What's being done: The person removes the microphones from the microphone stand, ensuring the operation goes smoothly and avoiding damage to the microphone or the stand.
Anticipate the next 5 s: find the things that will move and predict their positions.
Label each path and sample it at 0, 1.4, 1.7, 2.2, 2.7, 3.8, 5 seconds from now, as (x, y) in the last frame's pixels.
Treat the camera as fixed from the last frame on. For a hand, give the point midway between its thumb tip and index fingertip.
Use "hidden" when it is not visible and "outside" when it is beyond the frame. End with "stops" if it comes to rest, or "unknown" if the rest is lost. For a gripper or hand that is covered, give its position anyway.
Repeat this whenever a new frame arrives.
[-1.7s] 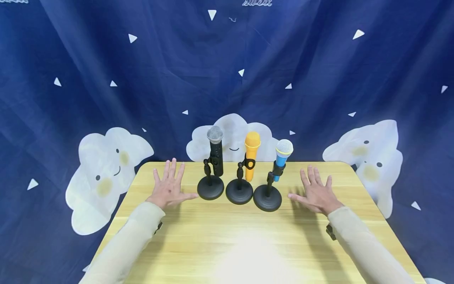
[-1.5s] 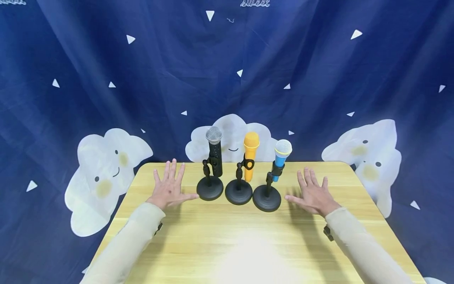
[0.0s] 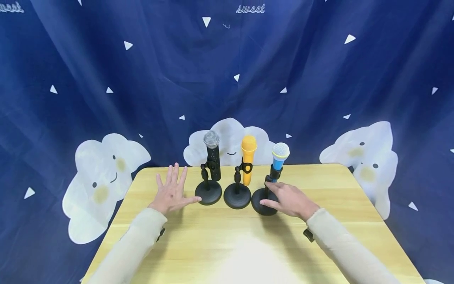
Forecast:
right hand: (263, 194) (243, 186) (238, 183) (229, 175) (224, 167) (213, 151) (208, 148)

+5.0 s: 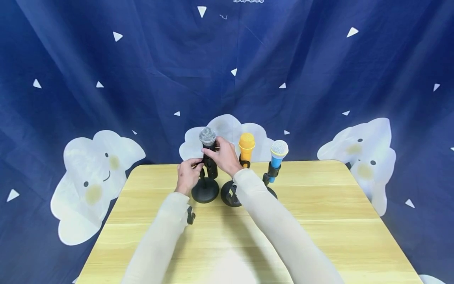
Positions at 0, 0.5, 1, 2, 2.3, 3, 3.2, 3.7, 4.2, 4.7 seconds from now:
right hand: (204, 146) (204, 146) (204, 146) (204, 142) (205, 140) (204, 138) stops

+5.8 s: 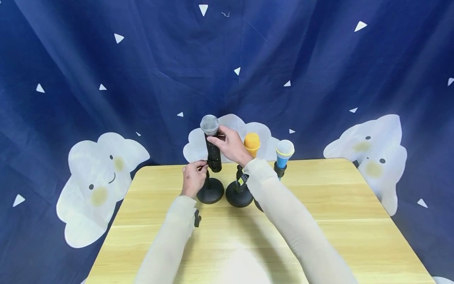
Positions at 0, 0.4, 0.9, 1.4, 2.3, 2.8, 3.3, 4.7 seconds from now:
black microphone with silver head: (213, 144) (212, 144) (213, 143) (212, 141) (212, 139) (213, 138) (212, 137) (213, 131)
right hand: (207, 134) (207, 133) (207, 133) (206, 132) (208, 128) (209, 127) (208, 124) (210, 119)

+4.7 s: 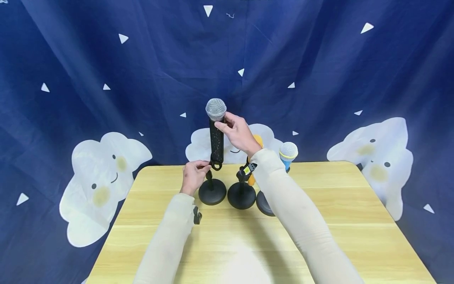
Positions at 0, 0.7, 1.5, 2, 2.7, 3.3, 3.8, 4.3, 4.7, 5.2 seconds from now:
black microphone with silver head: (216, 133) (216, 132) (215, 129) (214, 130) (215, 119) (218, 122) (220, 131) (222, 139) (221, 145) (221, 154)
right hand: (213, 120) (213, 118) (213, 115) (208, 117) (211, 104) (213, 106) (217, 115) (217, 123) (216, 130) (215, 140)

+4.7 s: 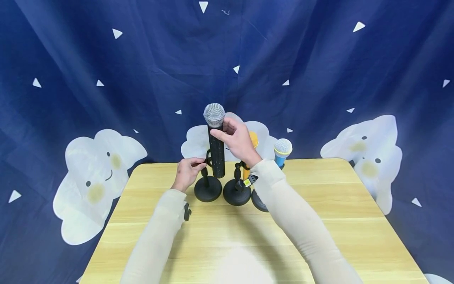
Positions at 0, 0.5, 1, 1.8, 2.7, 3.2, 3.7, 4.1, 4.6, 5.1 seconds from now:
black microphone with silver head: (216, 142) (216, 150) (216, 158) (217, 166) (216, 176) (218, 182) (217, 186) (217, 189) (217, 192) (218, 196)
right hand: (211, 127) (211, 136) (212, 144) (212, 151) (212, 161) (213, 166) (213, 170) (213, 173) (212, 176) (213, 178)

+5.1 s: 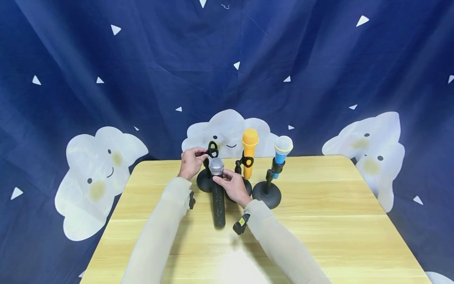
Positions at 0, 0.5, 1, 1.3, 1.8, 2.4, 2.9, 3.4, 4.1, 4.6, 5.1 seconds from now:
black microphone with silver head: (218, 193) (218, 194) (217, 197) (217, 197) (216, 200) (216, 204) (216, 205) (216, 208) (216, 212) stops
black microphone stand with round base: (207, 168) (208, 166) (208, 165) (208, 165) (208, 164) (208, 163) (209, 162) (209, 162) stops
right hand: (213, 175) (213, 176) (212, 178) (213, 180) (214, 182) (213, 186) (214, 188) (216, 191) (214, 197) stops

